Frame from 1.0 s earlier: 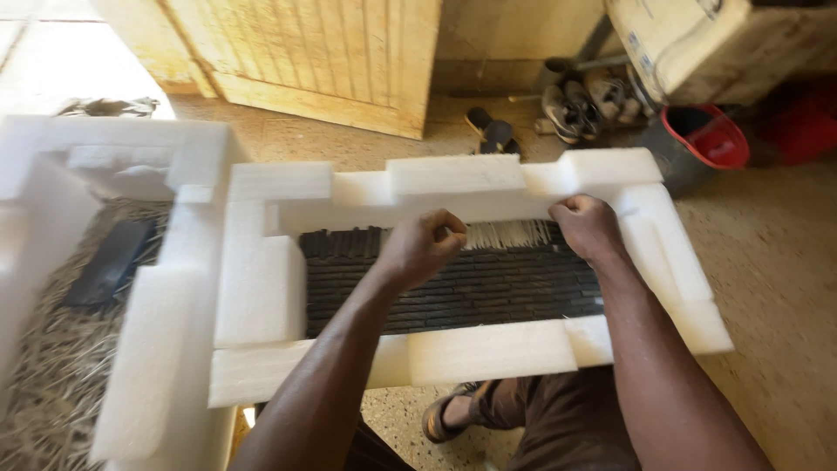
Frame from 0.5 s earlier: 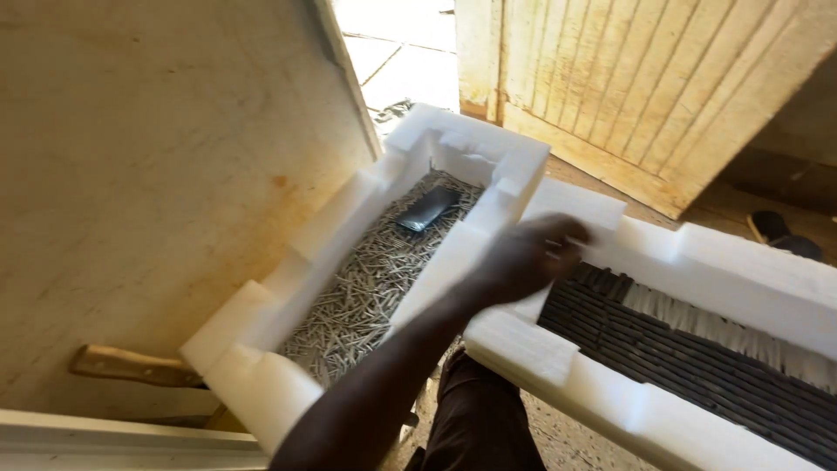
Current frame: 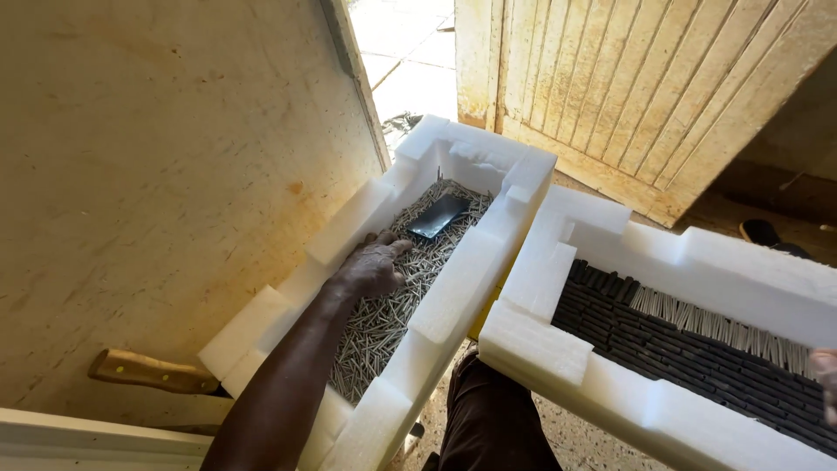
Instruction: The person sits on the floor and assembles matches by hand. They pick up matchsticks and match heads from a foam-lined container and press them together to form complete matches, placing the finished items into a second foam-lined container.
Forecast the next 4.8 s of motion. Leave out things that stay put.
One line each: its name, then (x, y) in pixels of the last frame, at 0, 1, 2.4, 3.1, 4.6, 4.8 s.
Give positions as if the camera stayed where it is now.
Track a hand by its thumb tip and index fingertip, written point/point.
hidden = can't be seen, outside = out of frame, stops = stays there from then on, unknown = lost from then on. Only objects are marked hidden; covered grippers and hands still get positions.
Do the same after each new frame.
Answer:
bunch of pale matchsticks: hidden (390, 271) (352, 267) (364, 263) (701, 324) (705, 333)
left hand: (397, 281)/(412, 251) (402, 282)/(399, 260) (349, 255)/(364, 246) (370, 225)/(374, 221) (718, 288)/(720, 285) (721, 294)/(723, 291)
right hand: (791, 356)/(782, 357) (705, 347)/(698, 350) (712, 344)/(704, 347) (745, 351)/(736, 352) outside outside

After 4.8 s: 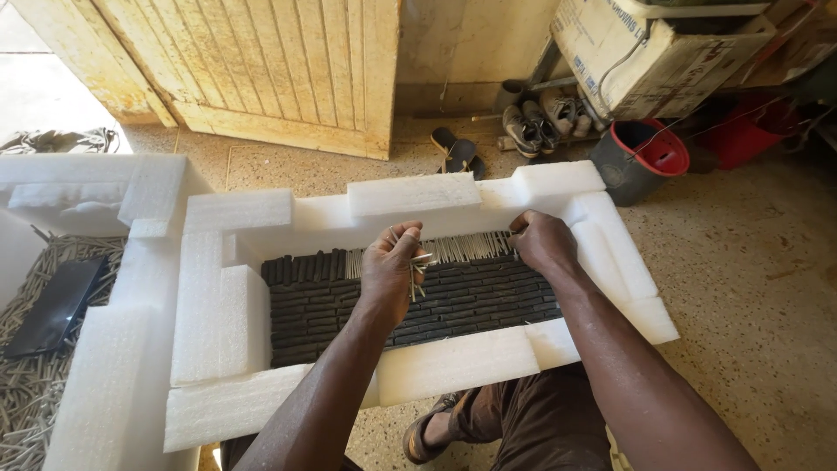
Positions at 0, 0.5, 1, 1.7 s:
right hand: (510, 237)/(513, 227) (511, 236)/(510, 228) (515, 238)/(512, 233) (440, 266)/(438, 264)

